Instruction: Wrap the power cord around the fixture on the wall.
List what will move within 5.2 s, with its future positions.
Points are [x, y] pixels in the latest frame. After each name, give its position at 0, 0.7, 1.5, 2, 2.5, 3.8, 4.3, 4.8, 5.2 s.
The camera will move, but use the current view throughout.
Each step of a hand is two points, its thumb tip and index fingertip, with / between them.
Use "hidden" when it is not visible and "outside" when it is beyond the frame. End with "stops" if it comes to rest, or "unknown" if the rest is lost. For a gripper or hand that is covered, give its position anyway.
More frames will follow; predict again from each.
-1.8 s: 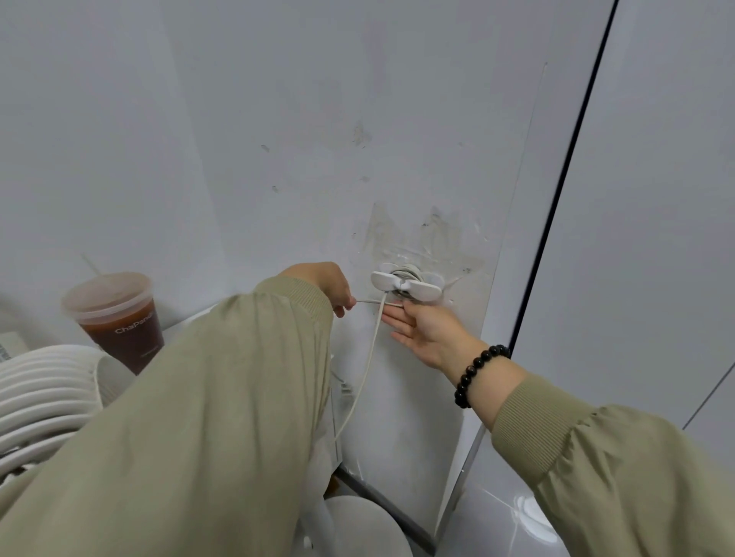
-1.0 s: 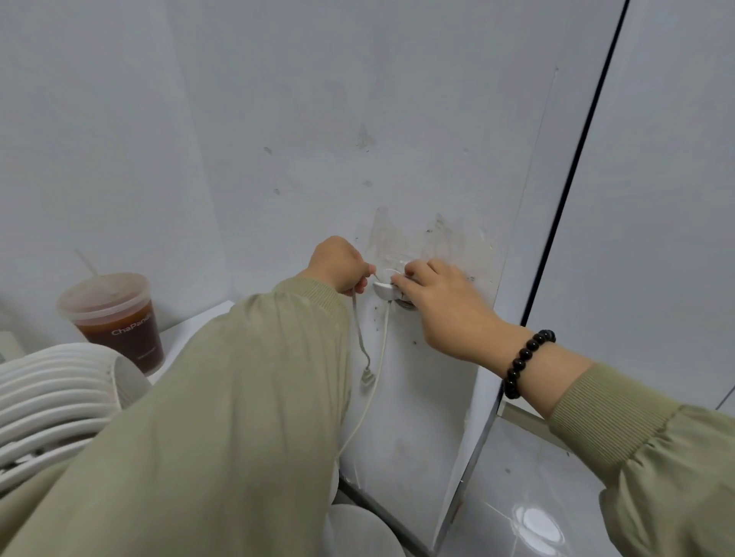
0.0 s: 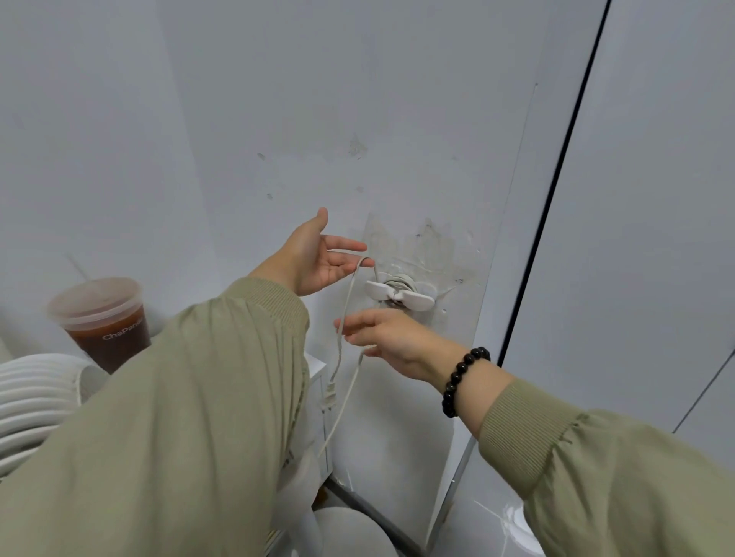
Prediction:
white power cord with plug: [394, 283] [395, 284] [402, 278] [402, 284] [406, 283] [395, 283] [396, 282] [390, 304] [395, 285]
left hand: [326, 209]/[365, 252] [363, 248]/[375, 258] [359, 275]/[386, 270] [364, 285]/[387, 280] [390, 309]/[420, 299] [346, 328]/[357, 338] [344, 301]/[341, 314] [348, 269]/[355, 273] [346, 245]/[370, 265]
right hand: [349, 343]/[331, 328] [414, 236]/[418, 262] [430, 257]/[433, 259] [451, 280]/[463, 292] [458, 311]/[457, 324] [393, 326]/[384, 317] [414, 278]/[408, 271] [433, 316]/[400, 291] [436, 324]/[407, 299]

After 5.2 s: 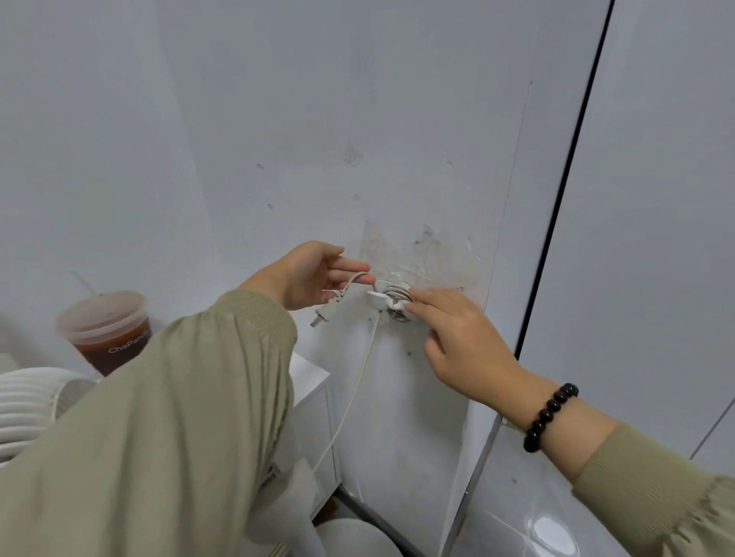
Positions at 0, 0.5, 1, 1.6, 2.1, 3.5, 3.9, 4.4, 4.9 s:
left hand: [345, 254]/[369, 274] [347, 250]/[378, 276] [361, 263]/[376, 269] [379, 287]/[386, 294] [367, 289]/[377, 287] [391, 296]/[382, 317] [390, 304]/[382, 318] [395, 303]/[382, 314] [400, 300]/[382, 314]
right hand: [436, 334]/[407, 308] [378, 332]/[356, 317] [414, 269]/[413, 290] [426, 312]/[436, 346] [406, 306]/[414, 319] [404, 323]/[385, 324] [408, 327]/[394, 335] [395, 328]/[383, 333] [400, 315]/[386, 330]

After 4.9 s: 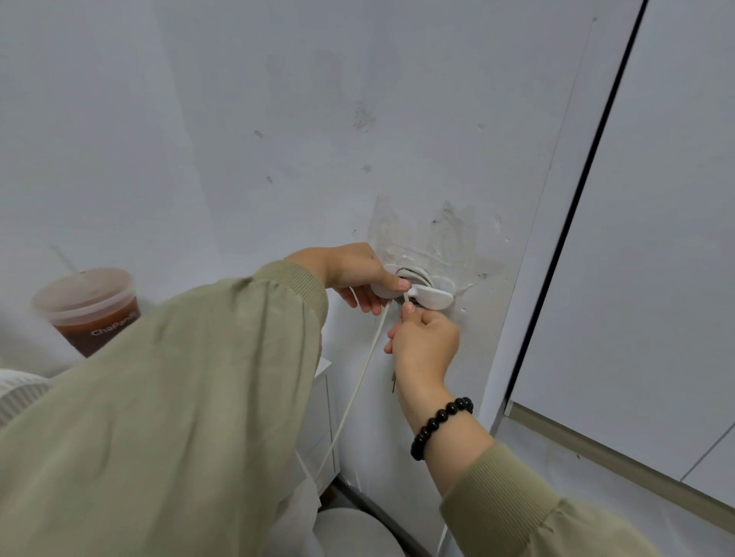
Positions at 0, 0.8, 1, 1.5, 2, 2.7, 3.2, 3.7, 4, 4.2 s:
white power cord with plug: [412, 276] [412, 275] [407, 299] [408, 275] stops
left hand: [411, 287]/[391, 302] [406, 287]/[391, 300] [415, 288]/[391, 301] [406, 290]/[390, 303] [404, 295]/[391, 299] [396, 302]/[392, 301] [389, 300]/[392, 299] [394, 303]/[389, 300] [395, 301]/[393, 299] [396, 294]/[394, 297]
right hand: [411, 303]/[395, 319] [438, 262]/[452, 295] [410, 269]/[430, 284] [434, 261]/[442, 268] [431, 250]/[442, 260] [417, 304]/[408, 328] [402, 302]/[394, 330] [406, 310]/[397, 333] [406, 304]/[395, 317] [409, 304]/[395, 316]

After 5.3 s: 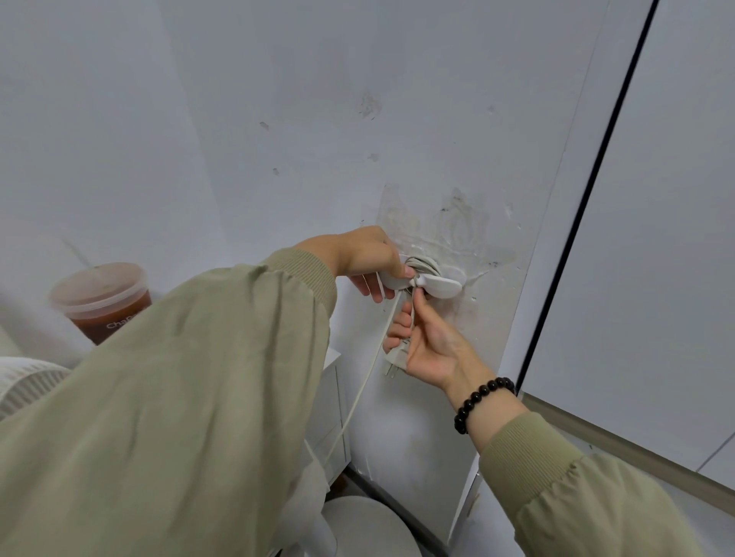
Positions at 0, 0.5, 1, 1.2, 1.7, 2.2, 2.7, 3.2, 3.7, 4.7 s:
white power cord with plug: [420, 265] [420, 265] [421, 266] [420, 267] [419, 268] [420, 268] [418, 271] [422, 269] [429, 296] [415, 264]
left hand: [412, 276]/[401, 285] [410, 275]/[403, 282] [412, 276]/[404, 284] [414, 277]/[400, 286] [412, 278]/[401, 281] [417, 278]/[397, 296] [394, 305]/[397, 307] [411, 262]/[407, 259] [413, 281]/[449, 293] [362, 270]/[379, 273]
right hand: [410, 284]/[406, 308] [410, 287]/[407, 312] [415, 287]/[414, 321] [414, 296]/[411, 323] [411, 294]/[404, 308] [441, 307]/[434, 330] [448, 311]/[446, 314] [461, 308]/[492, 337] [509, 359]/[503, 338] [439, 245]/[429, 228]

